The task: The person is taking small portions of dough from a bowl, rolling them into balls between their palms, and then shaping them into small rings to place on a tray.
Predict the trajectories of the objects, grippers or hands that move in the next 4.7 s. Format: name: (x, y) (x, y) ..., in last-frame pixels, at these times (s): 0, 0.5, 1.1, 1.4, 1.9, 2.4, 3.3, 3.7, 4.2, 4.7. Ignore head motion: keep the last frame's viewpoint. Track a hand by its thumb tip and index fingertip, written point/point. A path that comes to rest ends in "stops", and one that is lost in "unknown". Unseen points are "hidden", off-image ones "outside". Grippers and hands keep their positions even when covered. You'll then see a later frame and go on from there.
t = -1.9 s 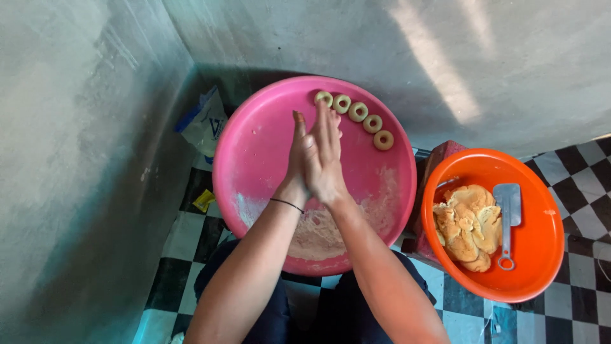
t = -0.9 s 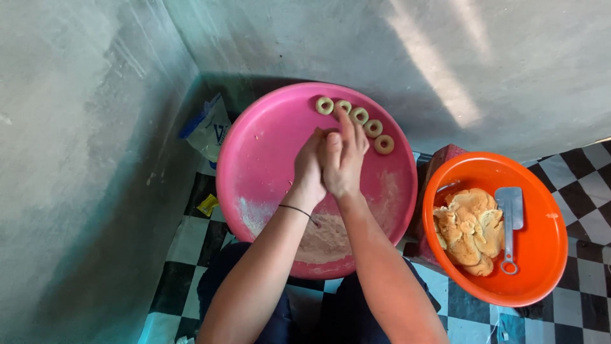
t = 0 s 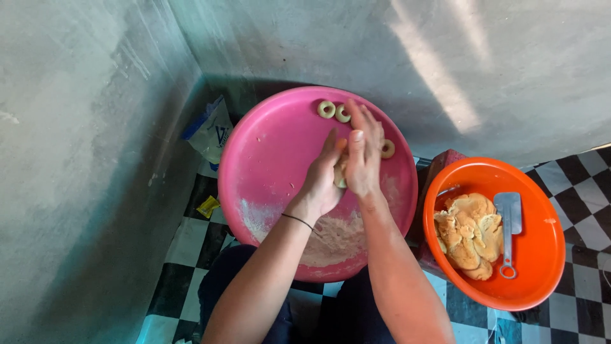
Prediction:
small piece of pale dough: (341, 171) (334, 169) (327, 168) (324, 167) (333, 168) (344, 170) (340, 165) (327, 164) (334, 167) (340, 169)
left hand: (341, 139)/(336, 125) (290, 123)/(319, 111) (347, 148)/(348, 144) (303, 126)/(317, 155) (346, 144)/(354, 143) (331, 123)/(343, 165) (332, 143)/(351, 143) (307, 134)/(326, 152) (342, 148)/(355, 144) (345, 152)/(337, 119)
right hand: (356, 130)/(348, 101) (300, 156)/(315, 121) (365, 128)/(378, 110) (373, 122)/(377, 101) (360, 125)/(377, 100) (365, 123)/(377, 90) (359, 123)/(384, 101) (372, 121)/(380, 100) (358, 131)/(376, 101) (389, 124)/(396, 96)

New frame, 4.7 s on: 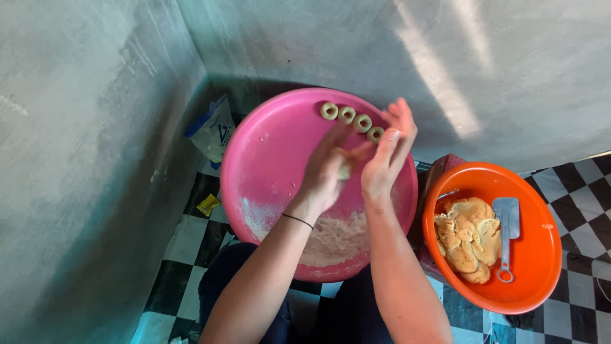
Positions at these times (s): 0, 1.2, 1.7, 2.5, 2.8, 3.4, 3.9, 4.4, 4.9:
small piece of pale dough: (344, 170) (346, 173) hidden hidden hidden (350, 169) (337, 188) (328, 171) (350, 170)
left hand: (349, 153)/(342, 120) (339, 149)/(359, 146) (355, 156)/(363, 134) (315, 138)/(363, 135) (271, 124)/(309, 103) (336, 140)/(367, 133) (305, 139)/(330, 150) (288, 124)/(316, 120) (338, 140)/(349, 157)
right hand: (394, 127)/(402, 99) (362, 125)/(395, 102) (372, 136)/(383, 106) (334, 144)/(345, 103) (283, 174)/(304, 126) (378, 123)/(402, 100) (373, 128)/(377, 106) (378, 136)/(355, 119) (423, 134)/(430, 110)

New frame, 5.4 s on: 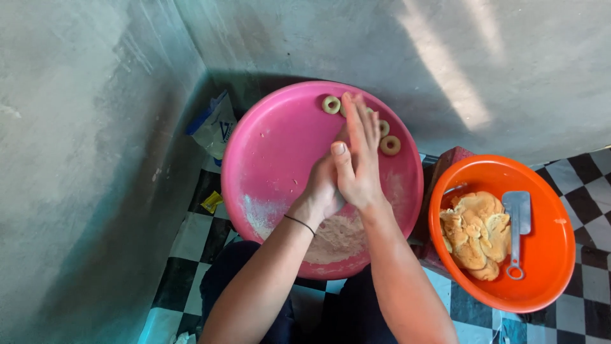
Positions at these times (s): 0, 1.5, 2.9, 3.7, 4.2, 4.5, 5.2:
left hand: (326, 128)/(338, 125) (325, 129)/(328, 115) (280, 123)/(316, 99) (300, 129)/(324, 144) (357, 149)/(368, 162) (314, 125)/(328, 155) (291, 135)/(312, 104)
right hand: (337, 141)/(344, 97) (359, 129)/(368, 97) (301, 144)/(319, 106) (379, 116)/(376, 94) (389, 122)/(402, 100) (397, 125)/(393, 99) (296, 154)/(315, 110)

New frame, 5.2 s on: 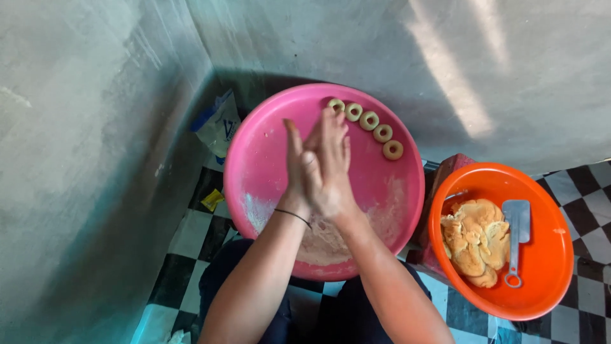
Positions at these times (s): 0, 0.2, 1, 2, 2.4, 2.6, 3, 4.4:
small piece of pale dough: hidden hidden (339, 166) hidden hidden hidden (352, 165) hidden
left hand: (297, 135)/(318, 106) (313, 132)/(348, 130) (324, 139)/(329, 125) (305, 120)/(346, 119) (302, 127)/(331, 112) (320, 133)/(348, 130) (345, 144)/(360, 143) (336, 136)/(346, 132)
right hand: (302, 156)/(322, 112) (341, 127)/(362, 96) (378, 130)/(384, 104) (319, 162)/(332, 108) (314, 141)/(336, 102) (346, 124)/(369, 96) (374, 120)/(399, 95) (346, 133)/(350, 98)

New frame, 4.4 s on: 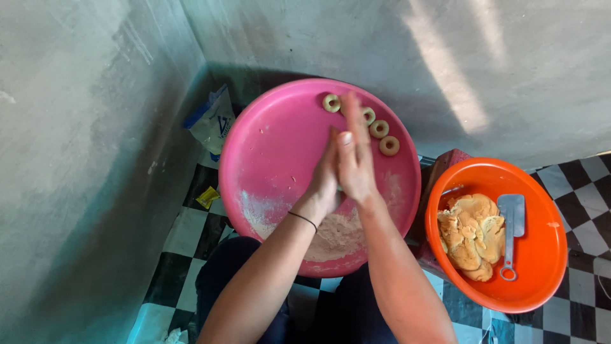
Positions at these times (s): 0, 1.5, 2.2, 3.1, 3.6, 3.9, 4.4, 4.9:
small piece of pale dough: hidden (346, 161) hidden hidden (328, 160) (345, 168) (334, 157) (339, 157)
left hand: (332, 131)/(342, 127) (353, 146)/(356, 130) (342, 137)/(362, 131) (329, 135)/(351, 130) (306, 123)/(326, 136) (354, 144)/(360, 134) (323, 117)/(335, 110) (269, 116)/(305, 94)
right hand: (342, 127)/(346, 92) (384, 120)/(392, 95) (356, 127)/(362, 86) (352, 113)/(378, 86) (377, 114)/(383, 90) (391, 118)/(395, 96) (392, 119)/(394, 93) (283, 169)/(302, 114)

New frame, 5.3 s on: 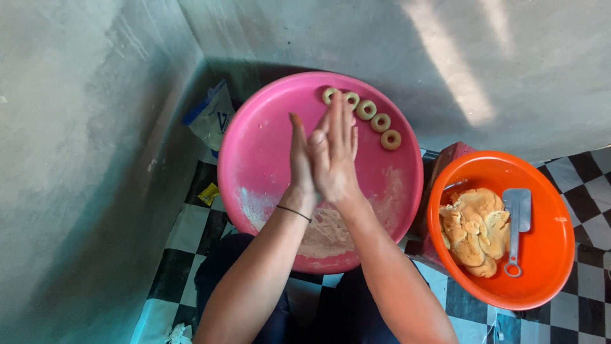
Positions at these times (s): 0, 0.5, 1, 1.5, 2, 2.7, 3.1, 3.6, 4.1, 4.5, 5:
small piece of pale dough: (345, 155) (351, 155) (339, 158) hidden hidden (342, 169) (342, 163) (326, 157) (361, 152) (345, 153) hidden
left hand: (296, 110)/(335, 91) (343, 128)/(366, 118) (338, 129)/(347, 116) (332, 122)/(346, 160) (289, 113)/(326, 100) (335, 133)/(356, 130) (308, 122)/(336, 140) (285, 115)/(325, 99) (377, 150)/(380, 136) (351, 126)/(365, 117) (273, 112)/(311, 86)
right hand: (315, 134)/(335, 93) (374, 106)/(403, 85) (380, 119)/(390, 90) (413, 115)/(411, 87) (297, 149)/(313, 101) (364, 110)/(384, 83) (383, 109)/(385, 86) (380, 122)/(360, 100) (411, 119)/(419, 98) (410, 119)/(409, 91) (295, 151)/(307, 102)

